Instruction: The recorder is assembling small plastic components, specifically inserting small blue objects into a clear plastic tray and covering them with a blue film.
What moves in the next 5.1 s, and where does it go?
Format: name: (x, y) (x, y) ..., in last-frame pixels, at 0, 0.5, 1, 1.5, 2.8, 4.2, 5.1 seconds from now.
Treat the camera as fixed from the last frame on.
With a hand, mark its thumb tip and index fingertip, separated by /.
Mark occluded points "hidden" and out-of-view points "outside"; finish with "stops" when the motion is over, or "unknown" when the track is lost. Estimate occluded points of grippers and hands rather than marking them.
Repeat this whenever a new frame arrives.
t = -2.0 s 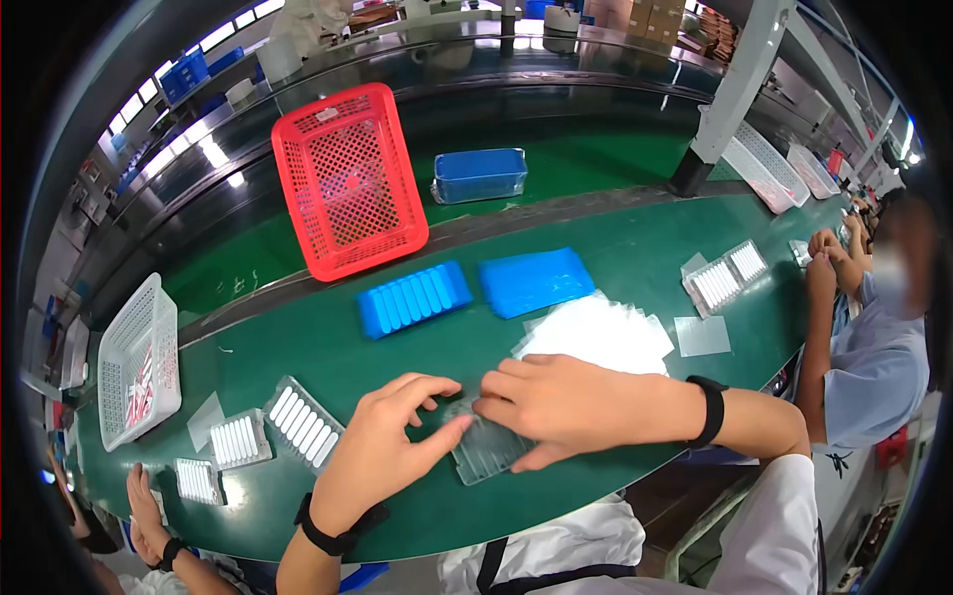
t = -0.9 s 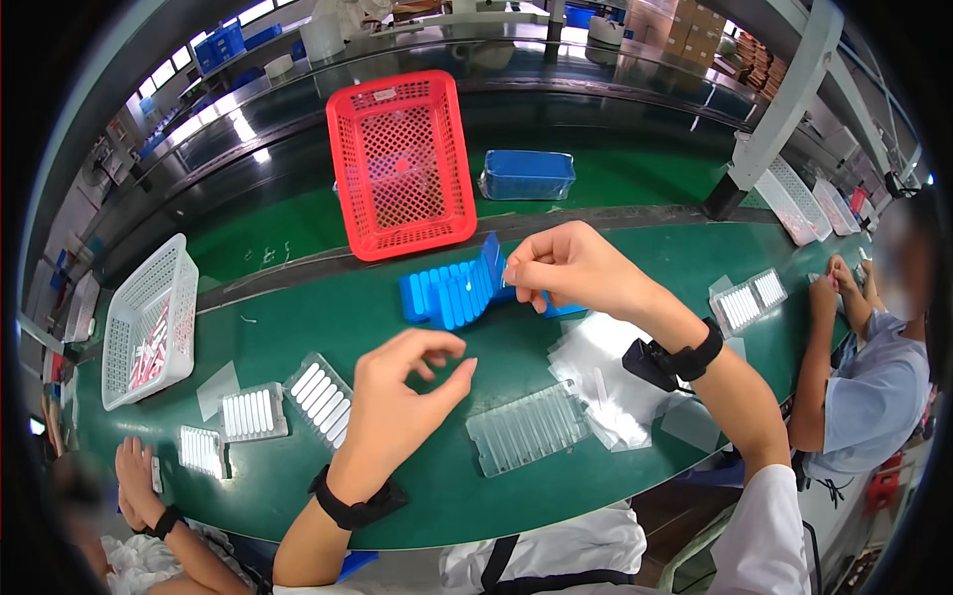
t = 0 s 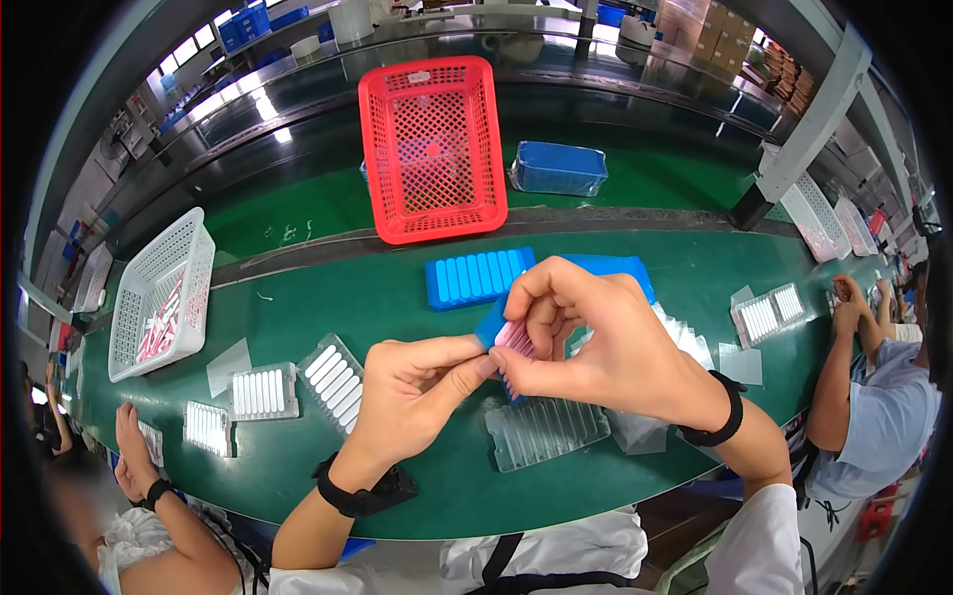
blue film with pink strips: (509, 345) (486, 388) (467, 381) (457, 381) (476, 374) (510, 403) (514, 400)
blue film with strips: (514, 372) (490, 393) (491, 396) (492, 398) (659, 331) (663, 343) (663, 343)
left hand: (486, 367)/(495, 357) (481, 360)/(483, 337) (489, 367)/(479, 344) (481, 362)/(474, 349) (461, 340)/(453, 347) (510, 393)/(512, 368) (521, 401)/(525, 379)
right hand: (507, 365)/(520, 323) (512, 361)/(510, 332) (507, 375)/(500, 346) (516, 364)/(517, 347) (672, 299)/(665, 292) (616, 404)/(614, 405) (613, 438)/(603, 417)

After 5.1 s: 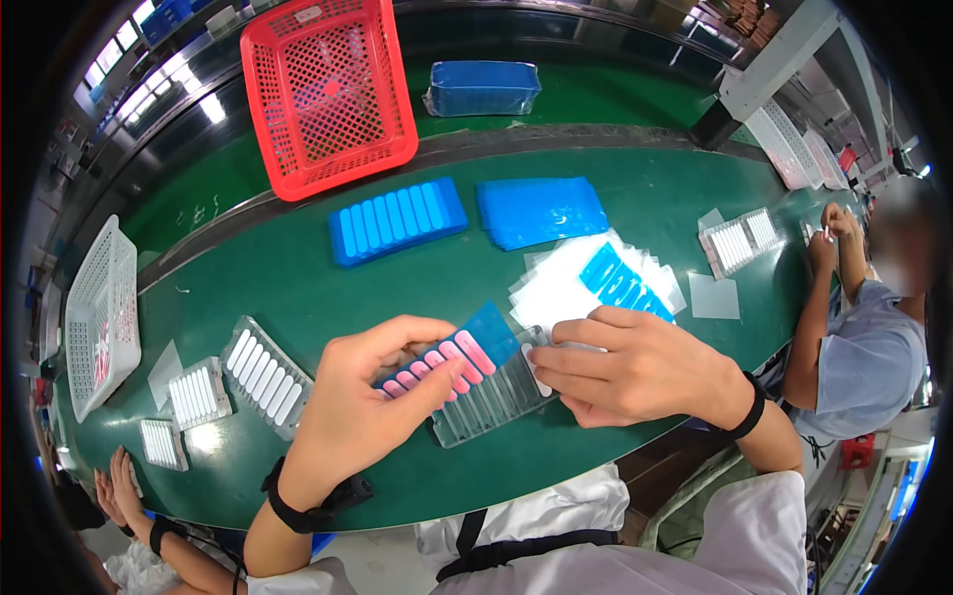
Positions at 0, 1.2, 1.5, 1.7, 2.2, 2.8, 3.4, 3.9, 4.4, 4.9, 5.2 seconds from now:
blue film with pink strips: (447, 364) (507, 375) (503, 378) (504, 375) (504, 375) (504, 373) (509, 374) (511, 374) (508, 372) (514, 379) (511, 380)
left hand: (454, 367)/(457, 338) (491, 458)/(508, 413) (476, 448)/(511, 403) (480, 447)/(513, 402) (489, 453)/(520, 390) (488, 458)/(513, 396) (487, 460)/(519, 392) (487, 459)/(523, 391) (494, 452)/(528, 388) (496, 448)/(531, 385) (490, 438)/(503, 356)
right hand: (573, 392)/(558, 370) (583, 381)/(561, 370) (578, 391)/(567, 380) (580, 384)/(567, 373) (579, 382)/(567, 370) (571, 399)/(538, 385) (590, 386)/(565, 371) (571, 381)/(582, 372) (568, 396)/(583, 383) (548, 352)/(562, 340) (560, 365)/(583, 356)

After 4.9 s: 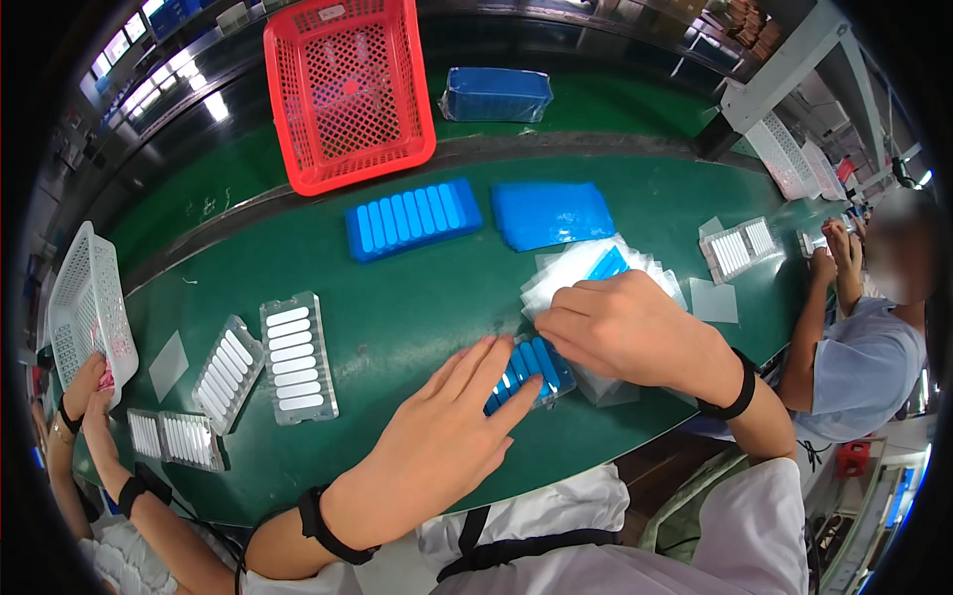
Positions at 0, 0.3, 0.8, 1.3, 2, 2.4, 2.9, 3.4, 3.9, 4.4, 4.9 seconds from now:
clear ribbed plastic tray: (521, 379) (521, 379) (521, 379) (521, 379) (500, 375) (299, 256) (475, 389) (671, 178) (682, 183) stops
blue film with pink strips: (521, 375) (519, 375) (443, 294) (407, 219) stops
blue film with strips: (610, 268) (610, 268) (610, 268) (610, 268) (610, 268) (610, 268) (610, 268) (610, 268) (610, 268) (549, 310) (408, 204)
clear tray for white strips: (296, 357) (296, 357) (296, 357) (296, 357) (296, 357) (296, 357) (296, 357) (296, 357) (299, 365) (326, 394) (318, 395)
left hand: (501, 443)/(537, 381) (496, 433)/(511, 353) (446, 346)/(402, 246) (359, 271)/(335, 219) (447, 414)/(498, 340) (291, 327)/(282, 224) (468, 427)/(456, 366) (241, 333)/(278, 277) (259, 381)/(301, 301) (287, 384)/(331, 313) (321, 377)/(311, 302)
right hand: (553, 350)/(566, 338) (564, 363)/(585, 354) (471, 290)/(489, 280) (452, 202)/(471, 215) (579, 372)/(585, 344) (610, 366)/(602, 340) (519, 401)/(490, 334) (688, 207)/(670, 158) (629, 257)/(614, 227) (567, 280)/(561, 261) (453, 201)/(454, 161)

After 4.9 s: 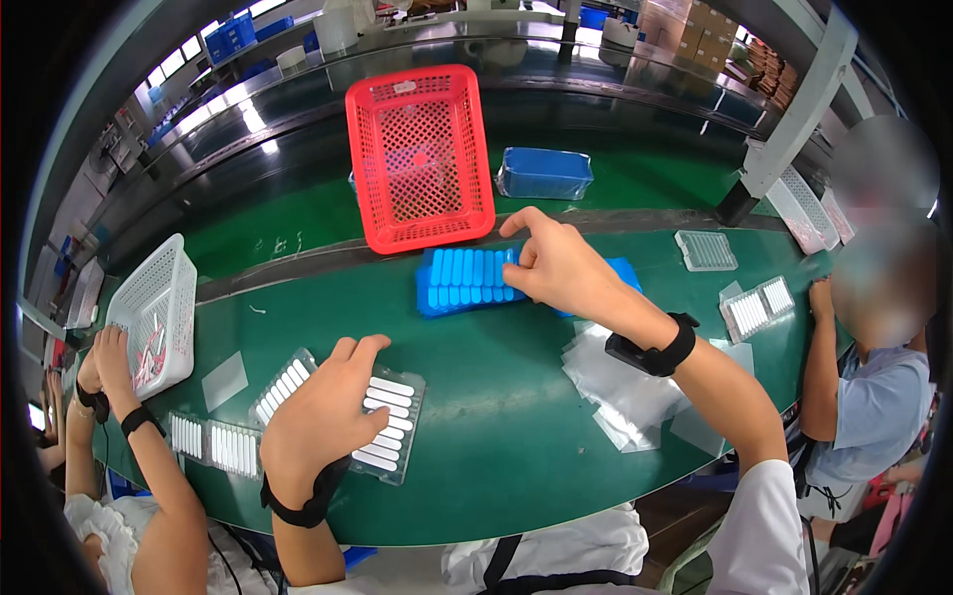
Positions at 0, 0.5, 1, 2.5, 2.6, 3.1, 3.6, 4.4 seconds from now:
clear tray for white strips: (381, 424) (387, 423) (499, 408) (496, 402) (491, 414) (516, 403) (525, 405) (542, 407)
blue film sheet: hidden hidden hidden hidden hidden (591, 283) (589, 282) (562, 377)
left hand: (382, 411)/(380, 345) (408, 412)/(365, 363) (501, 452)/(512, 367) (493, 469)/(434, 416) (513, 487)/(446, 444) (543, 526)/(561, 459) (492, 452)/(507, 371) (518, 415)/(498, 323)
right hand: (510, 269)/(512, 234) (527, 283)/(529, 251) (585, 257)/(588, 242) (592, 323)/(594, 299) (581, 374)/(585, 356) (554, 378)/(512, 357) (611, 276)/(606, 254) (614, 381)/(605, 366)

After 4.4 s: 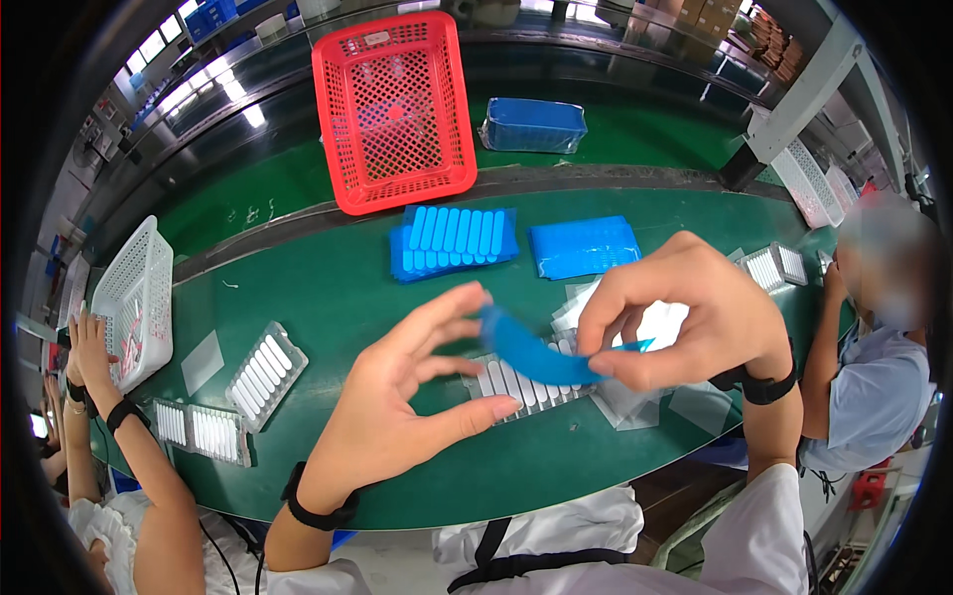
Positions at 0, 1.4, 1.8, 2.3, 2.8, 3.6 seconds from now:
blue film sheet: (548, 357) (532, 377) stops
left hand: (499, 395)/(477, 291) (479, 399)/(480, 384) (476, 399)/(474, 387) (478, 398)/(474, 386) (475, 395)/(473, 384) (469, 389)/(463, 381)
right hand: (608, 360)/(598, 343) (653, 287)/(653, 273) (588, 354)/(587, 342) (587, 358)/(601, 346) (602, 381)/(611, 367) (606, 390)/(610, 370)

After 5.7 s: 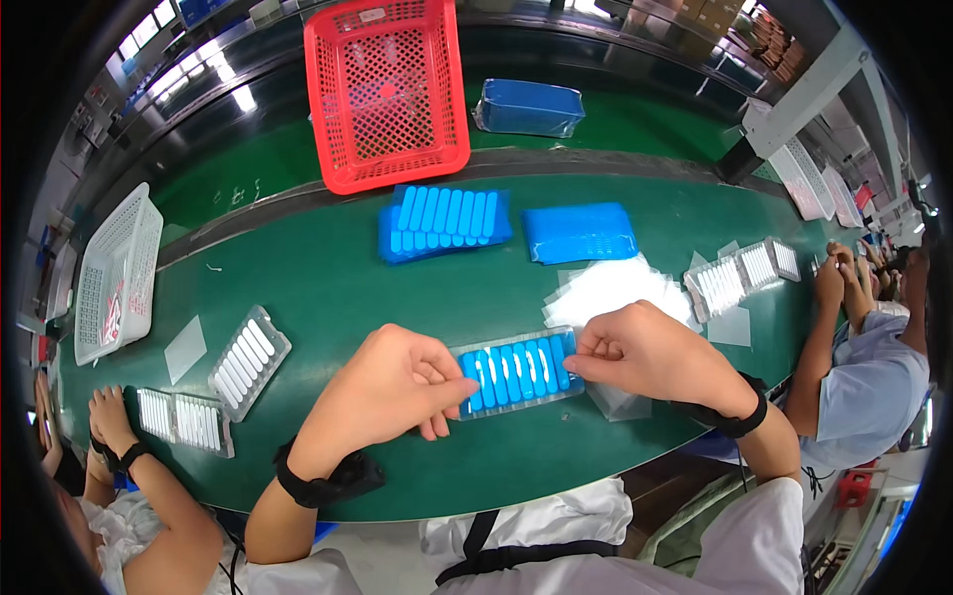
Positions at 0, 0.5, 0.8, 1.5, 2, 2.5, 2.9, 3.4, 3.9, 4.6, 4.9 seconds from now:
clear tray for white strips: (517, 375) (517, 375) (517, 375) (517, 375) (444, 391) (205, 312) (236, 289) hidden hidden hidden hidden
blue film sheet: (515, 372) (444, 221) (446, 219) (448, 222) (448, 222) (448, 222) (448, 222) (448, 222) (448, 222) (448, 222) hidden
clear tray with white strips: (716, 286) hidden hidden hidden hidden (715, 285) (697, 294) (556, 370) (530, 369) (537, 354) (537, 354)
blue film sheet: hidden hidden hidden hidden hidden (597, 233) (597, 233) (597, 233) (570, 236) (578, 439) (595, 455)
left hand: (476, 388)/(453, 399) (366, 224)/(376, 234) (410, 277)/(411, 263) (473, 355)/(462, 302) (383, 392)/(427, 335) (190, 350)/(189, 293) (425, 386)/(437, 353) (424, 251)/(459, 198) (440, 251)/(458, 188) (508, 390)/(517, 352) (514, 395)/(527, 381)
right hand: (578, 368)/(594, 370) (491, 213)/(519, 222) (495, 208)/(523, 197) (495, 259)/(459, 186) (620, 320)/(602, 263) (751, 308)/(737, 251) (723, 313)/(699, 261) (584, 397)/(565, 340) (589, 256)/(578, 228) (569, 381)/(527, 355) (563, 396)/(536, 377)

